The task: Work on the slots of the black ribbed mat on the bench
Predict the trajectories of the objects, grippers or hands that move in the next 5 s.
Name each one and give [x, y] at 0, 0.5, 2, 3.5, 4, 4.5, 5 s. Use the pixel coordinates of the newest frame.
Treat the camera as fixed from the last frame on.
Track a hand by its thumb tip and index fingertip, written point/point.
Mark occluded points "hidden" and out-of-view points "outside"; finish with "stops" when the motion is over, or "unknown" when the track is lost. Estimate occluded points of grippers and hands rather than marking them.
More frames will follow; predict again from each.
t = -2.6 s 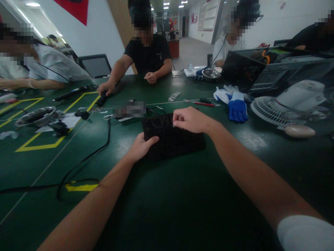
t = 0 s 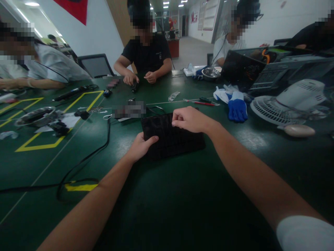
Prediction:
right hand: [174, 124]/[175, 125] [176, 125]/[175, 125] [174, 127]/[175, 125] [177, 125]/[175, 125] [176, 126]/[175, 125] [175, 128]/[175, 125] [178, 110]/[178, 113]

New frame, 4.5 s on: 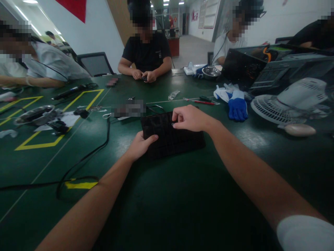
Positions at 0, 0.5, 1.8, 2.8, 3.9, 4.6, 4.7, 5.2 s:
black ribbed base plate: [173, 133] [173, 133] [211, 107] [253, 105] [167, 142] [155, 168] [160, 161] [158, 169]
black plastic stand neck: hidden hidden [202, 116] [218, 110] [218, 112] [212, 116] stops
left hand: [159, 136]/[158, 135] [160, 137]/[159, 136] [166, 144]/[167, 138] [167, 145]/[167, 141] [154, 134]/[157, 131] [152, 146]/[157, 140] [150, 145]/[154, 136] [146, 148]/[147, 140]
right hand: [175, 127]/[174, 124] [177, 108]/[178, 112] [218, 122]/[221, 121] [255, 108]/[255, 103] [178, 165]/[175, 150] [205, 120]/[209, 109] stops

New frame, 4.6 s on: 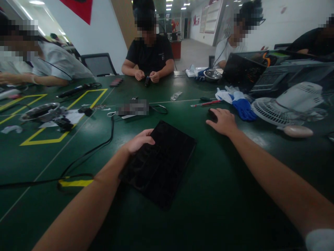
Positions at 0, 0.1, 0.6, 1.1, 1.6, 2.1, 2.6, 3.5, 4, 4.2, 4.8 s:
black ribbed base plate: [159, 164] [164, 157] [163, 163] [163, 150] [169, 150] [169, 153] stops
black plastic stand neck: [213, 116] [213, 117] [213, 117] [214, 116] [215, 116] [207, 114] [166, 130] [143, 130] stops
left hand: [156, 143]/[161, 138] [154, 142]/[158, 134] [151, 144]/[151, 137] [146, 119]/[155, 122] [157, 131]/[153, 128] [160, 134]/[158, 132] [169, 132]/[162, 123] [146, 124]/[140, 121] stops
right hand: [207, 120]/[210, 110] [207, 120]/[209, 111] [207, 121]/[209, 111] [210, 120]/[210, 110] [211, 120]/[214, 110] [205, 118]/[207, 115] [165, 142]/[165, 135] [242, 106]/[242, 104] [237, 109]/[247, 112] [238, 110]/[246, 112] [204, 116]/[203, 117]

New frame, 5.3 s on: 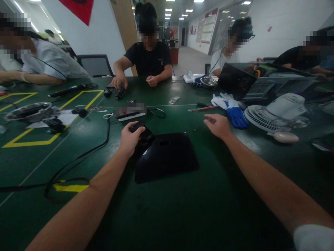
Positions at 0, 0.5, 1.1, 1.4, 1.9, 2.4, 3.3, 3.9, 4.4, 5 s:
black plastic stand neck: [142, 132] [142, 132] [160, 129] [161, 133] [164, 136] [165, 141] [162, 132] [165, 130] [167, 131] [163, 130]
small metal screw: [195, 129] [185, 132] hidden hidden hidden hidden hidden hidden hidden hidden
left hand: [145, 128]/[140, 124] [145, 128]/[137, 124] [165, 136]/[161, 125] [165, 139]/[162, 129] [166, 141]/[165, 132] [167, 147]/[164, 140] [166, 141]/[160, 130] [166, 139]/[156, 128] [172, 143]/[170, 134] [169, 136]/[167, 138]
right hand: [205, 120]/[203, 116] [189, 133]/[183, 131] [183, 132]/[179, 126] [176, 141]/[171, 123] [175, 142]/[169, 126] [175, 145]/[168, 127] [167, 139]/[165, 136] [167, 138]/[167, 135] [165, 145]/[167, 139] [166, 143]/[167, 133]

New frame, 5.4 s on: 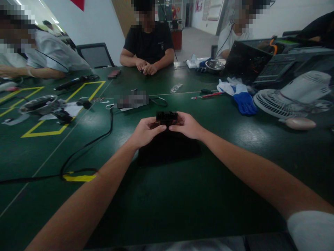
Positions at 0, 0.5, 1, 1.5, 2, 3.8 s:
black plastic stand neck: [167, 120] [165, 122] [166, 127] [165, 128] [161, 129] [161, 121]
left hand: [169, 128]/[168, 123] [166, 132]/[162, 125] [166, 135]/[160, 130] [164, 135]/[160, 132] [164, 135]/[166, 125] [167, 121]/[164, 123]
right hand: [168, 130]/[169, 122] [168, 131]/[169, 125] [170, 134]/[170, 129] [171, 135]/[170, 129] [192, 113]/[189, 112] [194, 108]/[192, 109]

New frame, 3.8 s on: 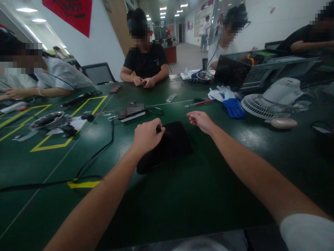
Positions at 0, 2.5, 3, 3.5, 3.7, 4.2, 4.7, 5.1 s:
black ribbed base plate: [166, 146] [155, 137] [160, 137] [162, 140] [162, 139] [162, 137] [161, 134] [164, 128]
right hand: [188, 115]/[187, 117] [166, 133]/[161, 134] [170, 127]/[164, 126] [168, 130]/[162, 128] [169, 129]/[163, 127] [169, 127]/[168, 128] [172, 125]/[168, 124] [167, 106]/[169, 104]

